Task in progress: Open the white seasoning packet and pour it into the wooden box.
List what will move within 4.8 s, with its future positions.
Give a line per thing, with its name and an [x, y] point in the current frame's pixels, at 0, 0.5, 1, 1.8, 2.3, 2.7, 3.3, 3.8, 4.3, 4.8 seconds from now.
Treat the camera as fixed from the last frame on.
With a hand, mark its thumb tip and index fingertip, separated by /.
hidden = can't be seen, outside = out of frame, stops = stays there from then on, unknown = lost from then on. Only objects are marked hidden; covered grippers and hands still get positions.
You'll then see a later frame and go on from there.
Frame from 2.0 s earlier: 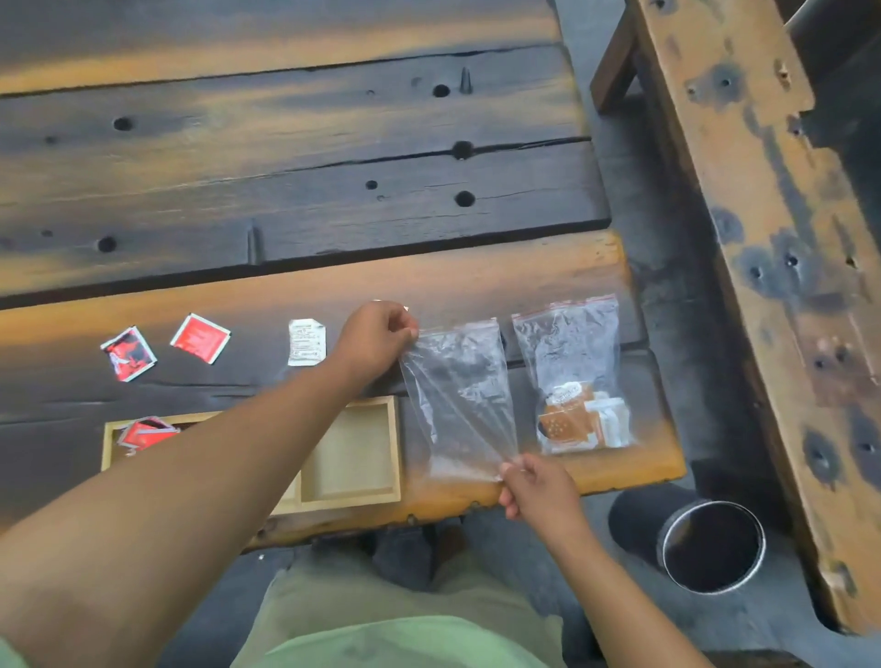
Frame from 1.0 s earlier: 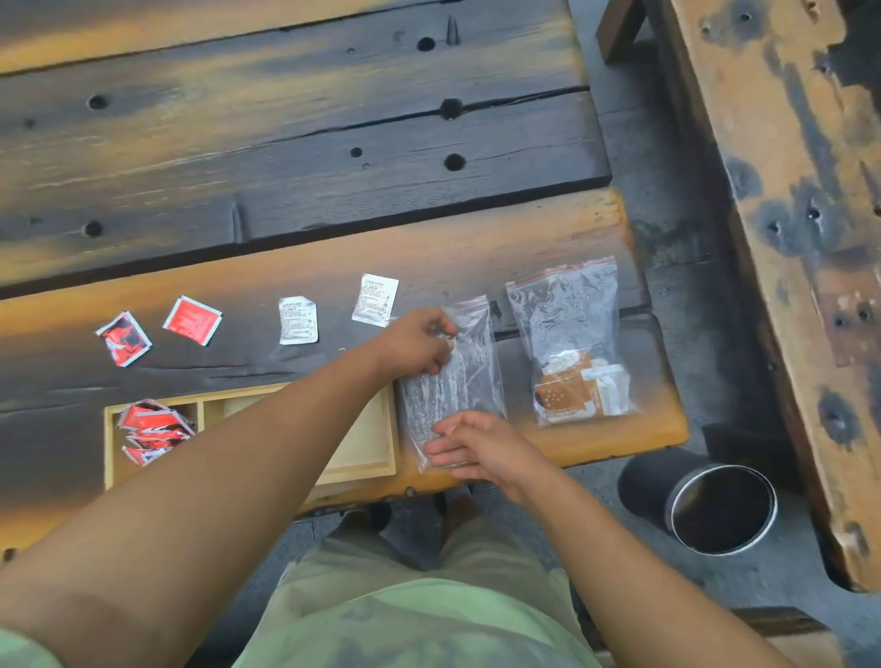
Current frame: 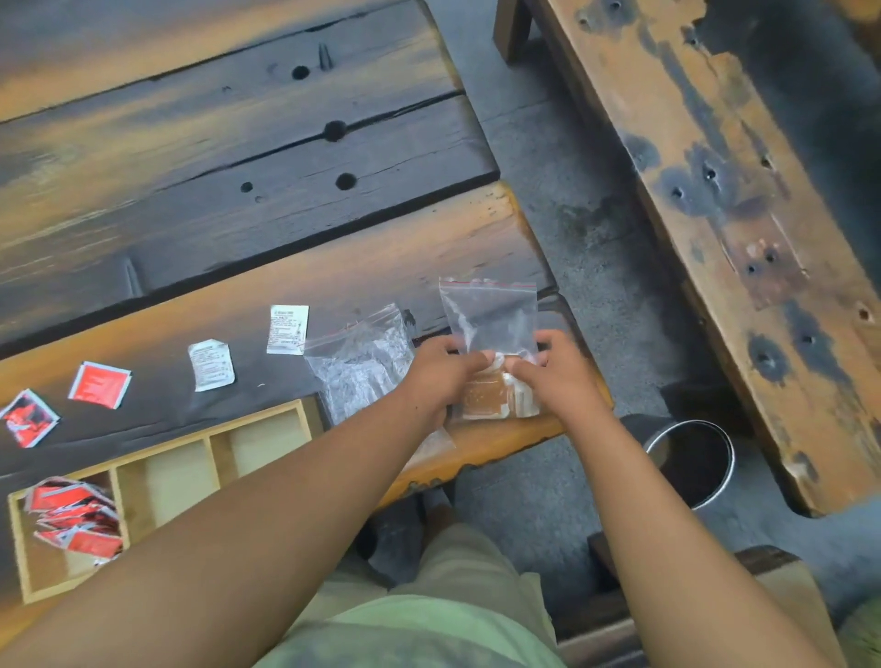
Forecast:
clear zip bag: [493, 347] [349, 381] [44, 518] [12, 585] [110, 572] [123, 567] [92, 611] [73, 633] [53, 654] [31, 662]
bunch of white and brown seasoning packets: [496, 393] [356, 440] [43, 592] outside [88, 652] [103, 637] outside outside outside outside
left hand: [491, 356]/[485, 353] [334, 402]/[331, 372] outside [6, 562]/[7, 533] [105, 596]/[97, 520] [78, 557]/[104, 513] [69, 548]/[91, 574] [75, 579]/[87, 618] [36, 633]/[39, 666] [6, 636]/outside
right hand: [505, 360]/[522, 342] [365, 392]/[373, 392] [73, 494]/[77, 507] [21, 522]/[42, 568] [113, 537]/[89, 576] [146, 538]/[118, 567] [83, 584]/[93, 614] [55, 620]/outside [31, 633]/[52, 645] [8, 628]/outside

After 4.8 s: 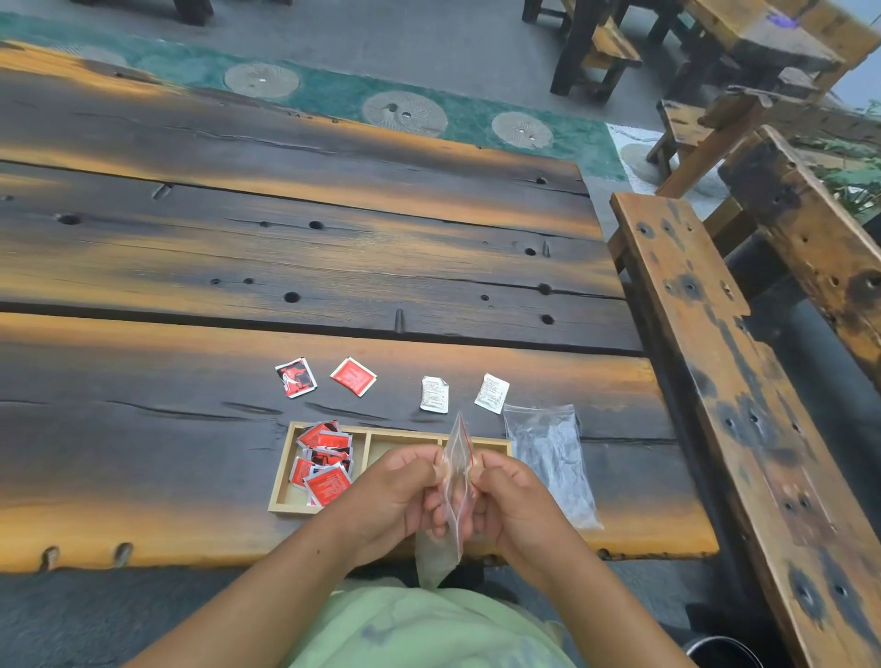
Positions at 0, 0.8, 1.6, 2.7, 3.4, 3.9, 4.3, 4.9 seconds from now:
clear zip bag: [450, 504] [433, 485] [458, 460] [559, 387] [477, 419] [469, 458] [466, 491] [474, 506]
bunch of white and brown seasoning packets: [439, 545] [430, 483] [460, 457] [526, 468] [470, 479] [460, 503] [453, 524] [464, 532]
left hand: [449, 479]/[449, 496] [391, 457]/[388, 471] [388, 423]/[388, 439] [592, 361]/[624, 343] [488, 381]/[527, 393] [471, 411]/[516, 454] [452, 432]/[497, 464] [477, 472]/[499, 509]
right hand: [463, 472]/[434, 479] [492, 459]/[495, 482] [519, 434]/[517, 457] [662, 272]/[693, 303] [558, 432]/[555, 422] [494, 507]/[484, 525] [483, 548]/[479, 563] [491, 561]/[481, 581]

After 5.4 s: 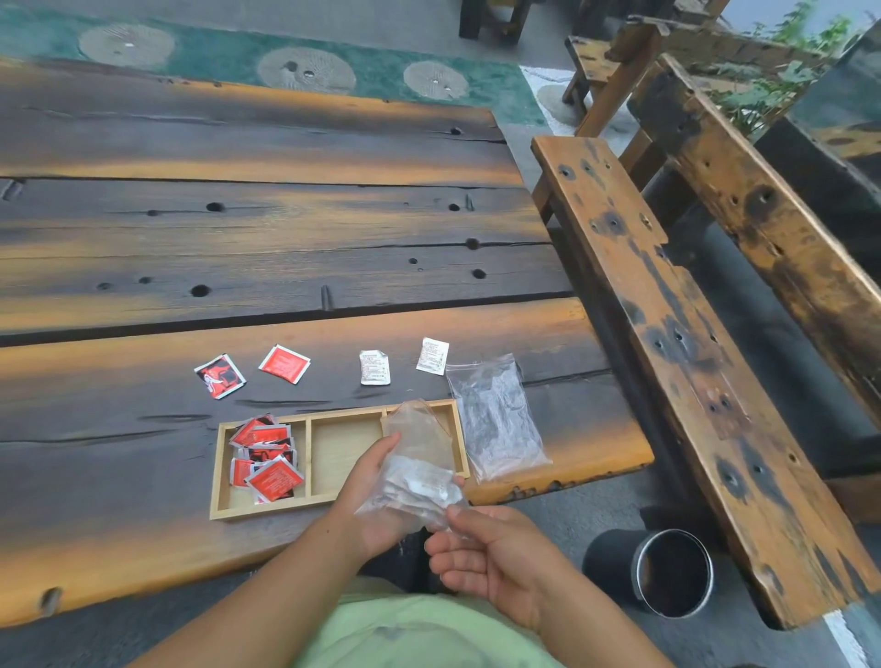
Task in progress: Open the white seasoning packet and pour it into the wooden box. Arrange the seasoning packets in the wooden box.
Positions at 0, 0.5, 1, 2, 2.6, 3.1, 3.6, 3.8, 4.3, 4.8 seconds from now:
clear zip bag: [416, 468] [415, 462] [414, 458] [428, 446] [486, 416] [507, 409] [496, 414] [497, 413] [497, 408] [492, 418]
bunch of white and brown seasoning packets: [417, 485] [416, 450] [416, 430] [432, 452] stops
left hand: [406, 435]/[448, 468] [406, 424]/[429, 442] [408, 424]/[441, 439] [406, 410]/[444, 420] [461, 344]/[467, 355] [488, 350]/[486, 358] [464, 373]/[457, 367] [464, 370]/[453, 359] [491, 384]/[498, 381] [484, 395]/[505, 375]
right hand: [441, 510]/[434, 530] [442, 498]/[432, 515] [446, 482]/[433, 500] [460, 473]/[453, 491] [533, 467]/[535, 476] [555, 461]/[565, 472] [545, 449]/[557, 459] [549, 442]/[568, 450] [507, 429]/[494, 421] [499, 444]/[485, 439]

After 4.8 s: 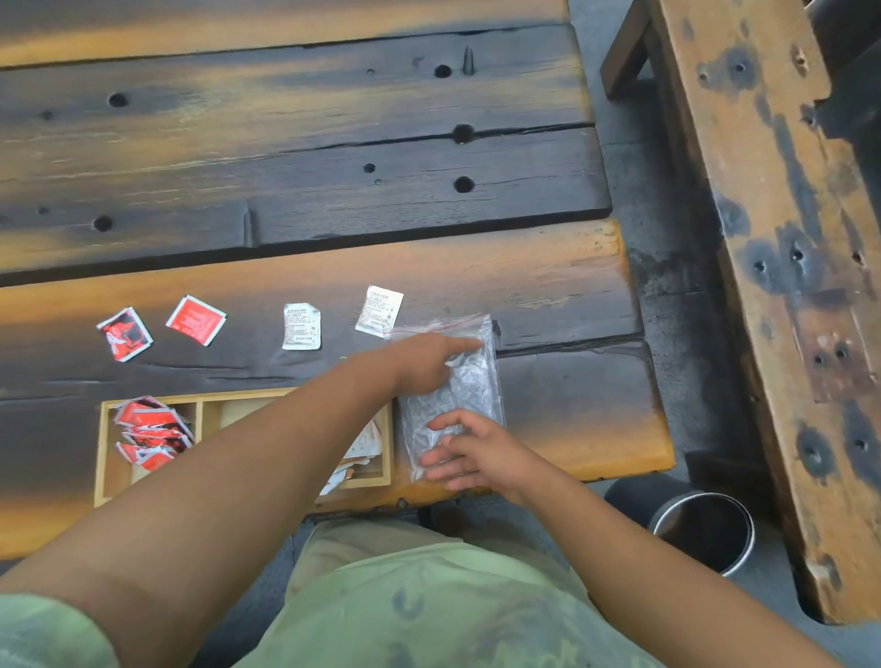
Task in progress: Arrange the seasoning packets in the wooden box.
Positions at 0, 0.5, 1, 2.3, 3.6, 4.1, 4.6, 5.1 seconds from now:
bunch of white and brown seasoning packets: [357, 453] [357, 453] [340, 446] [342, 430] [356, 430] [338, 431] [365, 426] [365, 426]
left hand: [439, 369]/[477, 339] [437, 377]/[452, 351] [320, 440]/[332, 411] [317, 445]/[318, 412] [330, 446]/[329, 405] [278, 453]/[283, 407] [117, 471]/[119, 441] [141, 464]/[117, 394]
right hand: [443, 440]/[430, 429] [435, 437]/[428, 428] [361, 448]/[355, 434] [334, 448]/[334, 438] [346, 436]/[352, 405] [311, 444]/[313, 416] [161, 476]/[170, 429] [151, 463]/[162, 415]

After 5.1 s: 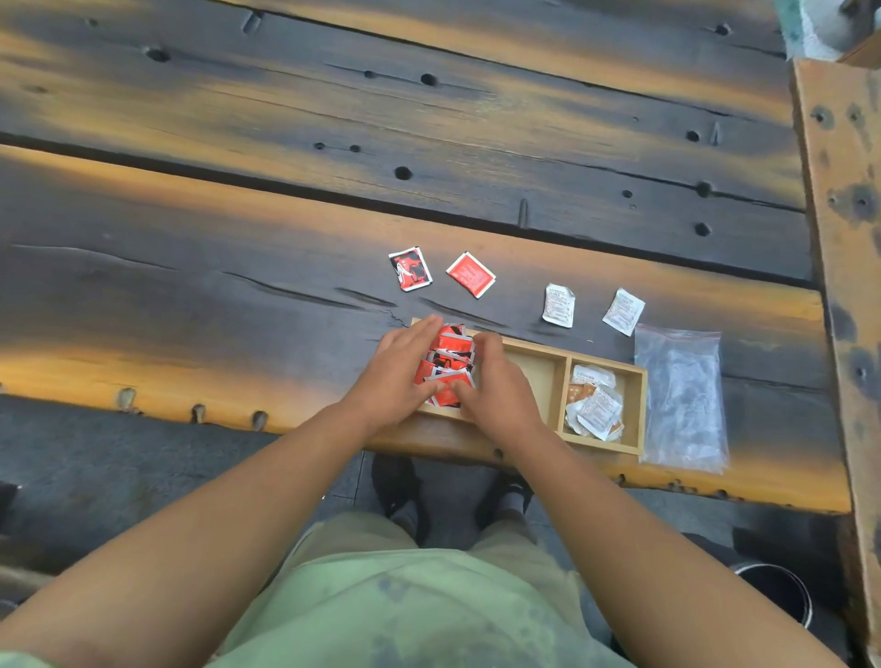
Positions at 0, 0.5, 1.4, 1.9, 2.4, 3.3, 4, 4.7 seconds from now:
bunch of red seasoning packets: [447, 366] [442, 373] [450, 383] [448, 385] stops
red and black seasoning packet: [410, 269] [410, 269] [410, 269] [410, 269] [410, 269] [413, 267] [407, 279] [439, 304]
left hand: [445, 379]/[438, 315] [443, 379]/[435, 327] [438, 368]/[445, 344] [443, 381]/[446, 348] [443, 379]/[449, 349] [398, 272]/[408, 254] [400, 275]/[412, 258] [431, 291]/[426, 285]
right hand: [453, 380]/[471, 342] [447, 376]/[460, 354] [458, 375]/[458, 350] [454, 383]/[457, 356] [456, 378]/[456, 359] [421, 278]/[438, 270] [409, 279]/[423, 277] [450, 295]/[452, 291]

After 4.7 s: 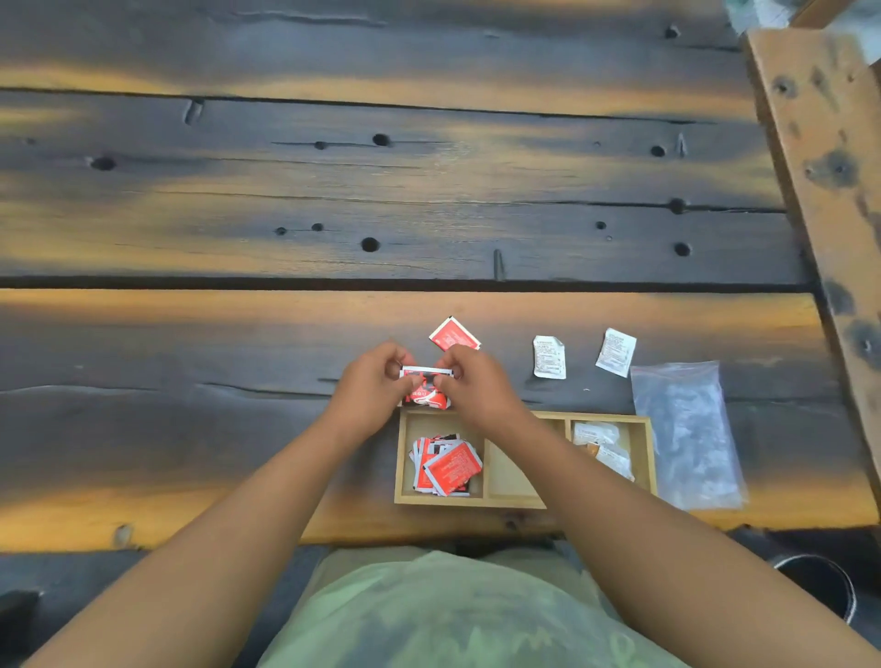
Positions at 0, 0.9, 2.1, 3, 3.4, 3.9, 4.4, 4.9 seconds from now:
red and black seasoning packet: [427, 387] [446, 465] [448, 471] [448, 471] hidden hidden hidden hidden
red seasoning packet: [454, 337] [454, 337] [460, 344] [452, 380] [452, 451] [448, 476] stops
left hand: [416, 376]/[410, 372] [442, 458]/[431, 445] [451, 343]/[458, 320] [449, 371]/[442, 373] [449, 441]/[441, 434] [449, 467]/[437, 452] [456, 434]/[443, 435] [527, 377]/[526, 378]
right hand: [437, 376]/[438, 373] [456, 454]/[462, 442] [457, 355]/[482, 335] [469, 371]/[465, 366] [472, 442]/[472, 432] [462, 462]/[469, 448] [502, 431]/[510, 425] [584, 377]/[583, 373]

